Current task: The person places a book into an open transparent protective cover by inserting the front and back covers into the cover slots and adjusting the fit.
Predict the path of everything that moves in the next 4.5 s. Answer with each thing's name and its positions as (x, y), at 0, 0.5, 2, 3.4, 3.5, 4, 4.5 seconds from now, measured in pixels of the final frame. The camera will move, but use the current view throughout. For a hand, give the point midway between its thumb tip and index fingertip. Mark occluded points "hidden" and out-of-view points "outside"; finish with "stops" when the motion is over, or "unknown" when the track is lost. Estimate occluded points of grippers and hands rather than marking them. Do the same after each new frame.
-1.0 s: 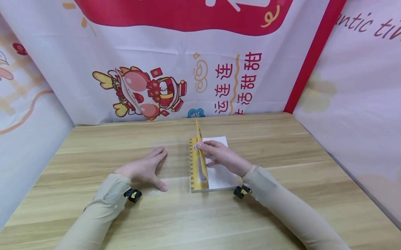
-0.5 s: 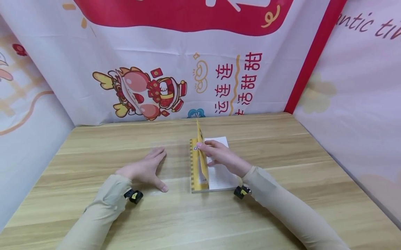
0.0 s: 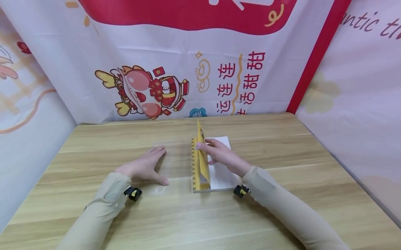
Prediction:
right hand: (198, 142) (193, 140) (185, 145) (184, 145) (184, 145) (184, 145) (183, 149)

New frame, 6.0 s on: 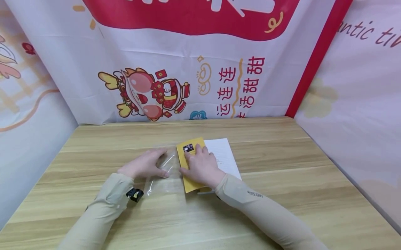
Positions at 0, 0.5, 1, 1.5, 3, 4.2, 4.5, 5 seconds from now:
right hand: (180, 161) (179, 161) (178, 163) (175, 169) (178, 168) (177, 167) (177, 171) (178, 171)

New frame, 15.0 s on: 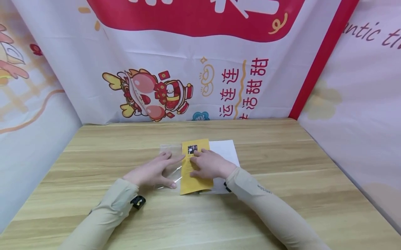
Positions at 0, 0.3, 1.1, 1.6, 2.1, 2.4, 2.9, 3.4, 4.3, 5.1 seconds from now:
right hand: (186, 167) (188, 162) (193, 169) (194, 170) (194, 172) (191, 167) (188, 175) (190, 181) stops

